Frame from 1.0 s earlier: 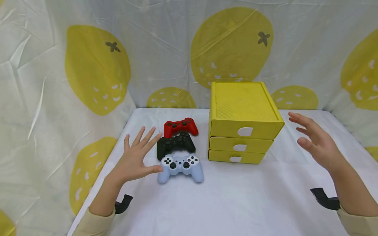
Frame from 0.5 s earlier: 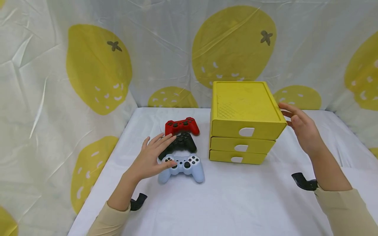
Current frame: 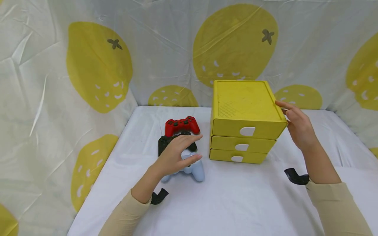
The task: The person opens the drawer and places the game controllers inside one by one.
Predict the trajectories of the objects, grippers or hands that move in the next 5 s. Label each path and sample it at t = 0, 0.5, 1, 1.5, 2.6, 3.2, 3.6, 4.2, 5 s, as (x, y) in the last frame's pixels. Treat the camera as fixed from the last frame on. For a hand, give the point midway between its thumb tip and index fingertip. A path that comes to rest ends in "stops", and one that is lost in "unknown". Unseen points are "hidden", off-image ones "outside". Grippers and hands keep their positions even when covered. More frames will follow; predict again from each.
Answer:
yellow drawer with white handle: (248, 128) (248, 128) (248, 128) (248, 129) (252, 137) (253, 142) (254, 144) (255, 148) (255, 156)
left hand: (205, 147) (235, 138) (244, 134) (246, 133) (249, 145) (249, 152) (250, 155) (250, 160) (251, 167)

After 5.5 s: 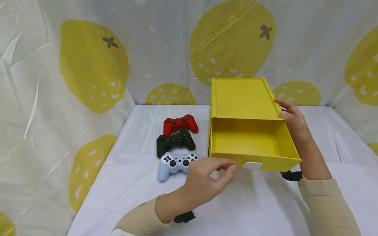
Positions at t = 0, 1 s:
left hand: (238, 167) (169, 117)

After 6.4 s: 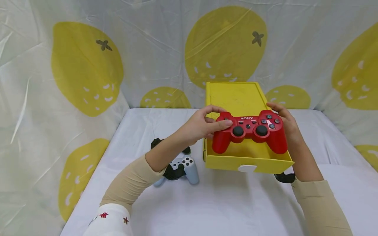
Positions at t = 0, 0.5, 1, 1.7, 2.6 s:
red game controller: (250, 129) (250, 139) (250, 142) stops
left hand: (232, 117) (241, 129) (241, 132) (235, 144) (237, 145)

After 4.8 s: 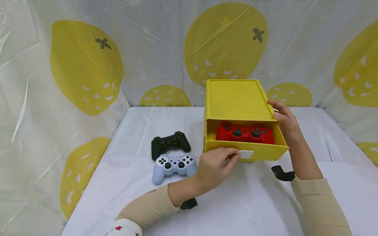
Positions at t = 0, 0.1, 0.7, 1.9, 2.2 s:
yellow drawer with white handle: (246, 147) (246, 146) (244, 137) (241, 128) (241, 128)
left hand: (244, 154) (243, 153) (242, 143) (240, 133) (236, 138)

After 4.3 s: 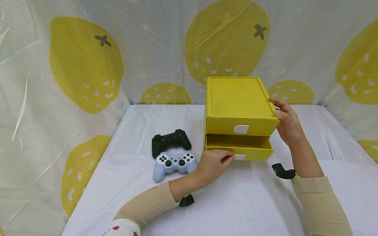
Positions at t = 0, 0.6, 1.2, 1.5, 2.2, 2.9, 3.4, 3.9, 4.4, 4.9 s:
yellow drawer with white handle: (239, 150) (240, 156) (241, 163) (242, 165) stops
left hand: (238, 157) (240, 167) (240, 175) (240, 178) (240, 182) (189, 155) (160, 141) (154, 137) (161, 136) (162, 133)

